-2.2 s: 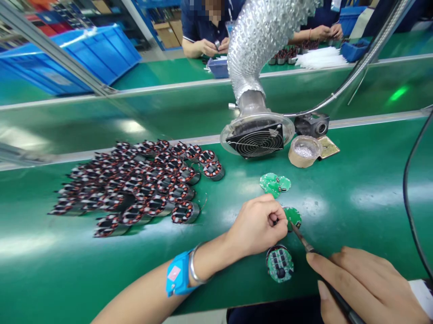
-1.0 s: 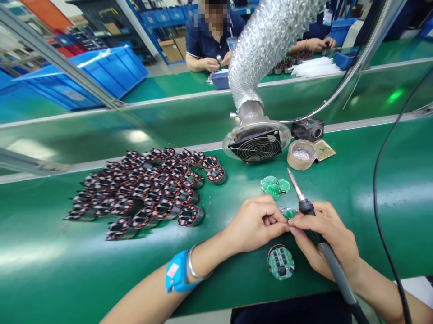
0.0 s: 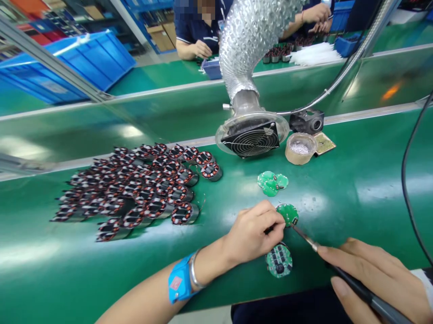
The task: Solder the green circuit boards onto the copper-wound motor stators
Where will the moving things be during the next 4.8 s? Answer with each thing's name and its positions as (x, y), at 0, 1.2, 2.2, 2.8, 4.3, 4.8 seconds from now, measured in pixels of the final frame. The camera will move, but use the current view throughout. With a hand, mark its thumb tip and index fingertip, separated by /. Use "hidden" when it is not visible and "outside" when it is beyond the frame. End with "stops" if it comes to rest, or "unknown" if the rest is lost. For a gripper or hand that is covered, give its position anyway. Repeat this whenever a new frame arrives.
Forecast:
soldering iron: (348, 279) (318, 236) (309, 232) (346, 260) (325, 233) (314, 233)
left hand: (279, 222)/(284, 226) (275, 232)/(283, 231) (282, 216)/(277, 217) (279, 215)/(280, 219) (285, 231)/(283, 212) (279, 228)/(283, 209)
right hand: (344, 271)/(322, 254) (297, 222)/(287, 219) (293, 216)/(279, 214) (336, 252)/(314, 237) (298, 219)/(293, 224) (296, 225)/(284, 218)

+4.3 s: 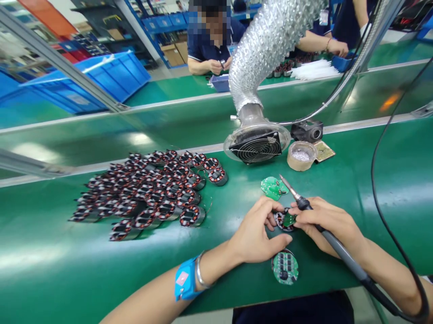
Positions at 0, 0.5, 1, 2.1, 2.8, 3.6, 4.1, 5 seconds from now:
soldering iron: (325, 234) (314, 234) (315, 225) (312, 234) (303, 236) (310, 231) (309, 232) (317, 237)
stator with green circuit board: (286, 219) (285, 220) (288, 221) (288, 225) (289, 223) (288, 221) (288, 221) (282, 232)
stator with green circuit board: (285, 266) (285, 266) (285, 266) (285, 266) (285, 266) (285, 266) (285, 266) (278, 259)
left hand: (288, 233)/(285, 215) (281, 231)/(285, 213) (283, 230)/(285, 214) (294, 232)/(290, 212) (298, 238)/(292, 204) (277, 218)/(276, 224) (276, 220)/(277, 224) (283, 278)/(280, 221)
right hand: (299, 222)/(295, 225) (298, 228)/(286, 220) (292, 232)/(288, 217) (290, 234)/(292, 213) (293, 233)/(290, 211) (290, 232)/(292, 215) (290, 233)/(291, 216) (302, 240)/(295, 223)

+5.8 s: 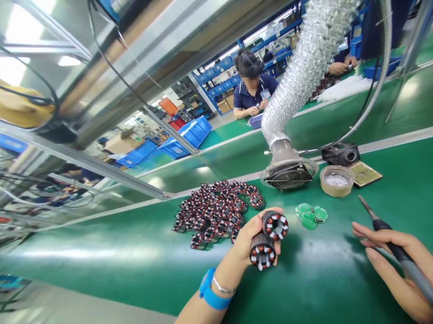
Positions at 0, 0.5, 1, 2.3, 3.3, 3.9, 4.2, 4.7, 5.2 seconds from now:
soldering iron: hidden hidden hidden hidden (395, 242) (319, 229) (352, 261) (344, 287) (357, 294)
stator with green circuit board: (275, 225) (258, 150) (265, 194) (249, 194) (232, 180) stops
stator with green circuit board: (262, 252) (252, 158) (255, 221) (240, 213) (225, 189) stops
copper-wound motor stator: (257, 202) (257, 202) hidden hidden (260, 206) (277, 248) (276, 250) (319, 285) (320, 280)
round green circuit board: hidden hidden hidden hidden (308, 218) (305, 215) (329, 245) stops
left hand: (260, 216)/(280, 213) (260, 149)/(257, 147) (251, 189)/(269, 180) (239, 184)/(250, 176) (271, 215)/(267, 191) (278, 261)/(283, 222) (287, 266)/(275, 239) (315, 305)/(308, 249) (324, 282)/(309, 284)

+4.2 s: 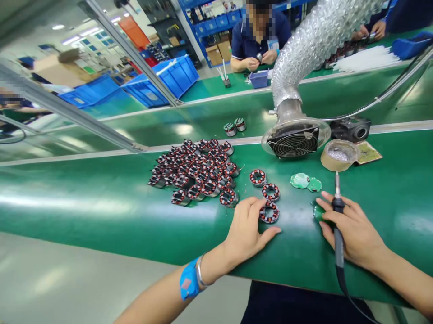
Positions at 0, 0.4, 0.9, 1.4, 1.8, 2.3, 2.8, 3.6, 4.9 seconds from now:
soldering iron: (338, 227) (332, 246) (339, 251) (343, 246) (346, 243) (357, 217) (354, 245) (344, 245) (370, 308)
copper-wound motor stator: (269, 212) (311, 243) (311, 240) (318, 233) (319, 231) (318, 231) (316, 231) (319, 232) (320, 231)
round green circuit board: (319, 212) (322, 213) (322, 213) (322, 213) (322, 213) (334, 206) (323, 233) (318, 230) (322, 229)
left hand: (275, 227)/(269, 203) (300, 258)/(301, 214) (313, 241)/(296, 242) (305, 234)/(295, 229) (309, 283)/(290, 276) (301, 232)/(299, 231) (303, 221)/(303, 221) (316, 233)/(309, 233) (310, 232)/(310, 238)
right hand: (321, 223)/(319, 221) (305, 252)/(317, 229) (310, 259)/(316, 238) (312, 246)/(324, 229) (317, 250)/(327, 226) (335, 218)/(337, 206) (321, 247)/(325, 224) (326, 233)/(313, 224) (366, 294)/(347, 273)

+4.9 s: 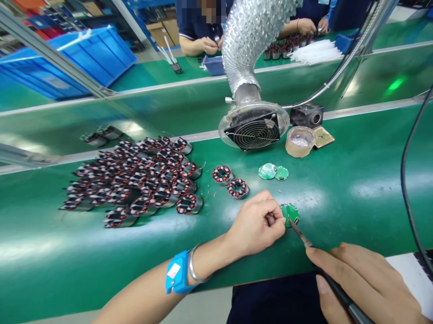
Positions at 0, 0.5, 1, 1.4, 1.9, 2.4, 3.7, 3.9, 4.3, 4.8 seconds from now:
soldering iron: (332, 281) (348, 280) (315, 233) (321, 232) (320, 249) (361, 285) (317, 236) (315, 234) (316, 230) (313, 232)
left hand: (279, 220)/(280, 226) (279, 221)/(280, 226) (271, 227)/(275, 228) (290, 226)/(285, 228) (281, 224)/(281, 226) (284, 223)/(287, 226) (280, 223)/(282, 225) (267, 220)/(268, 224) (291, 231)/(293, 222) (271, 224)/(285, 228)
right hand: (329, 267)/(312, 254) (333, 271)/(317, 251) (299, 223)/(289, 219) (301, 221)/(294, 219) (305, 237)/(288, 225) (350, 273)/(333, 263) (298, 226)/(290, 221) (298, 224)/(288, 218) (299, 224)/(289, 214) (299, 224)/(288, 213)

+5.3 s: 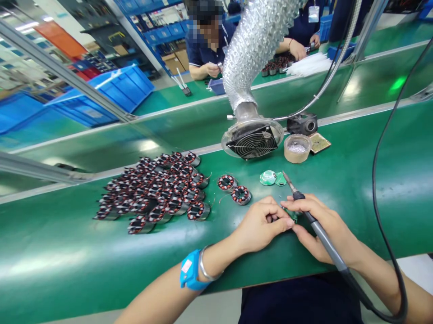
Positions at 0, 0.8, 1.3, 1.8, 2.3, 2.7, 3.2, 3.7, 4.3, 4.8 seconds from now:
soldering iron: (315, 225) (332, 237) (333, 258) (333, 264) (331, 183) (323, 226) (312, 229) (308, 224) (313, 217) (309, 228)
copper-wound motor stator: (288, 217) (287, 219) (287, 218) (288, 219) (287, 221) (279, 218) (279, 220) (278, 221) (285, 222) (284, 225)
round green circuit board: (290, 215) (289, 217) (289, 216) (290, 217) (289, 219) (283, 218) (285, 219) (284, 220) stops
left hand: (295, 223)/(291, 227) (282, 219)/(279, 223) (281, 220)/(278, 224) (281, 220)/(278, 224) (280, 221)/(277, 224) (288, 231)/(278, 216) (287, 231)/(279, 218) (287, 232)/(281, 216) (289, 238)/(288, 223) (290, 232)/(289, 208)
right hand: (299, 224)/(287, 210) (317, 231)/(302, 205) (322, 247)/(302, 235) (324, 251)/(302, 242) (313, 173)/(304, 164) (297, 218)/(288, 226) (297, 226)/(284, 222) (292, 226)/(282, 222) (291, 234)/(285, 208) (291, 232)/(293, 215)

